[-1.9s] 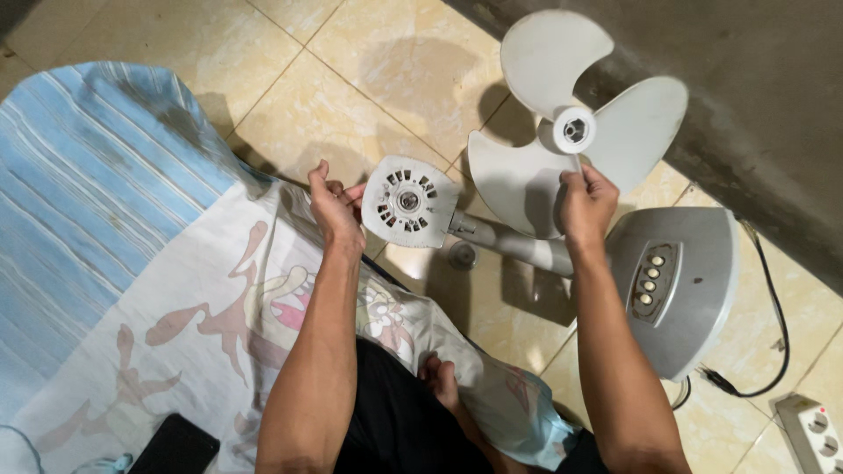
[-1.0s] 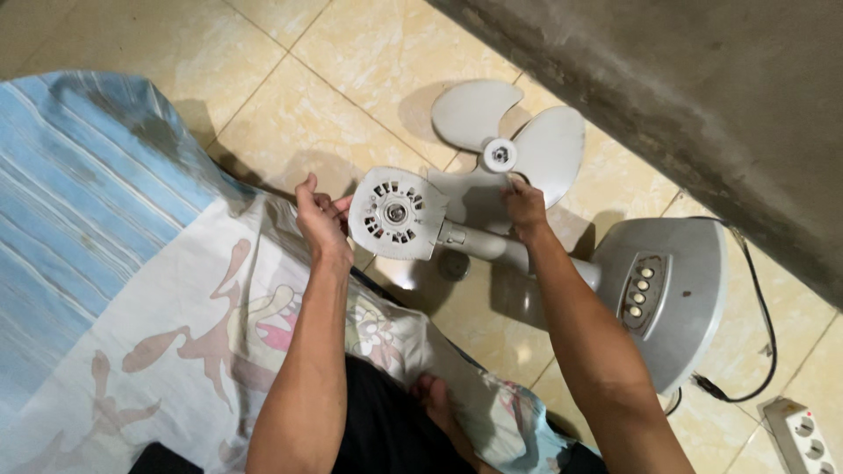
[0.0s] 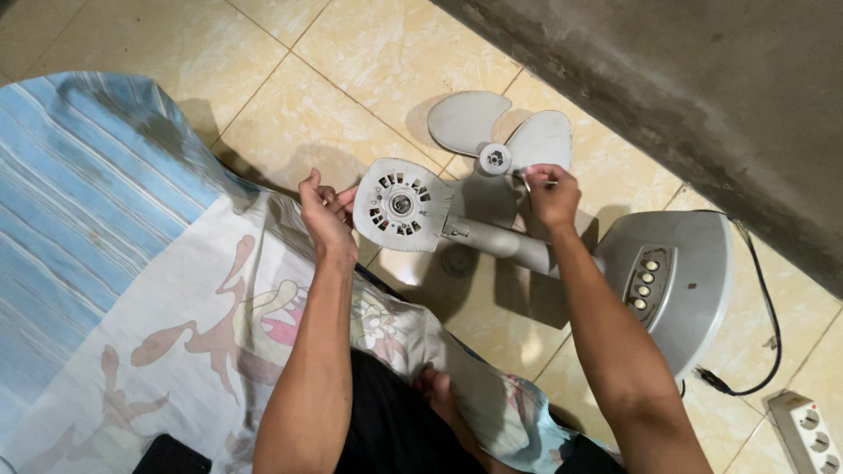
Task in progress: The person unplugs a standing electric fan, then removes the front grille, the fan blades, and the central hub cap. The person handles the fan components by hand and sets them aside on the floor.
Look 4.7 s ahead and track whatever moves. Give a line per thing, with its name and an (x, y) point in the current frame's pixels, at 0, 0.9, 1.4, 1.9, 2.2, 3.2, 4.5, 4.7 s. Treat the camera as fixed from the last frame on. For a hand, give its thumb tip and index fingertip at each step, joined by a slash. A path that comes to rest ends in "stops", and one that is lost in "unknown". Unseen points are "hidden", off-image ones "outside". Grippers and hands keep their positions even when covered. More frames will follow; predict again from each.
grey electric fan body with motor and base: (527, 252) (547, 260) (546, 264) (542, 261) stops
grey plastic grille lock nut: (400, 204) (434, 201) (443, 199) (448, 194) (448, 200) (445, 203) (456, 213) (455, 214)
left hand: (309, 174)/(331, 197) (367, 188)/(360, 201) (385, 186)/(354, 201) (397, 189)/(359, 200) (393, 189)/(360, 204) (389, 188)/(359, 211) (394, 194)/(360, 213) (393, 195)/(360, 215)
right hand: (528, 171)/(531, 175) (424, 239)/(437, 182) (425, 230)/(448, 181) (420, 213)/(465, 184) (421, 213)/(464, 193) (418, 219)/(458, 194) (425, 219)/(465, 205) (425, 222)/(463, 205)

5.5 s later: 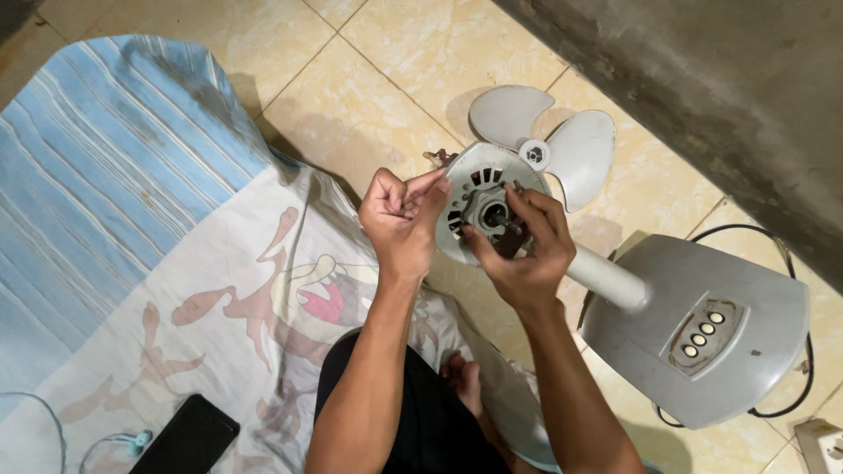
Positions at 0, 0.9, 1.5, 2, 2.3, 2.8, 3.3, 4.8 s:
grey electric fan body with motor and base: (587, 269) (601, 271) (590, 267) (594, 271) (595, 272) (594, 269) (599, 270) (618, 277)
right hand: (467, 229)/(508, 189) (480, 239)/(523, 177) (471, 229)/(501, 187) (473, 227)/(527, 183) (467, 219)/(517, 196) (485, 240)/(495, 180) (465, 230)/(517, 189) (486, 247)/(478, 187)

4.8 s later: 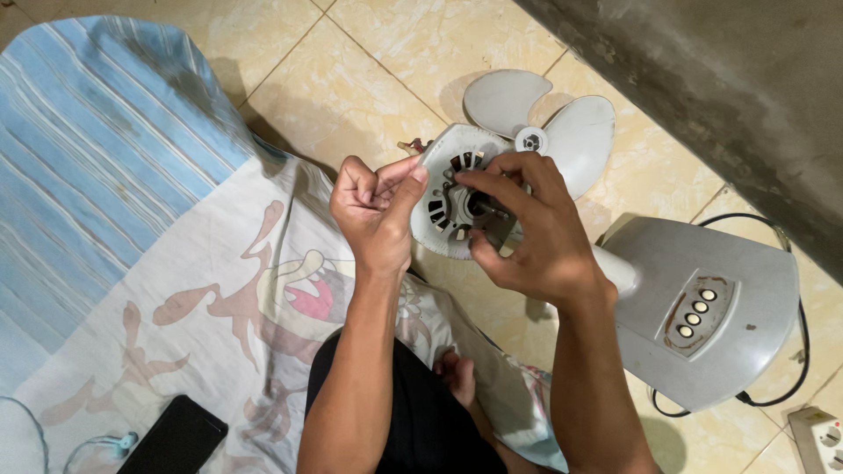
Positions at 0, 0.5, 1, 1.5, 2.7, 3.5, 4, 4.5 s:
grey electric fan body with motor and base: (609, 267) (578, 255) (578, 258) (612, 268) (616, 271) (584, 262) (632, 260) (631, 262)
right hand: (474, 239)/(464, 177) (450, 222)/(505, 186) (449, 225)/(486, 175) (468, 237)/(463, 170) (467, 238)/(464, 176) (451, 232)/(489, 175) (474, 234)/(461, 180) (473, 253)/(485, 156)

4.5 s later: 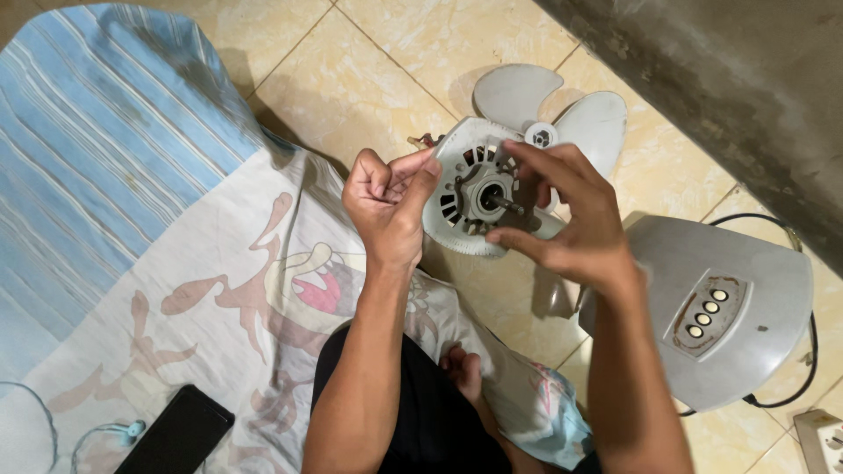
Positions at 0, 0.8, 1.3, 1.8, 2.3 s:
grey electric fan body with motor and base: (645, 263) (641, 271) (638, 269) (605, 265) (589, 272)
right hand: (484, 250)/(500, 151) (485, 231)/(486, 166) (482, 246)/(500, 149) (473, 230)/(500, 170) (505, 233)/(482, 174)

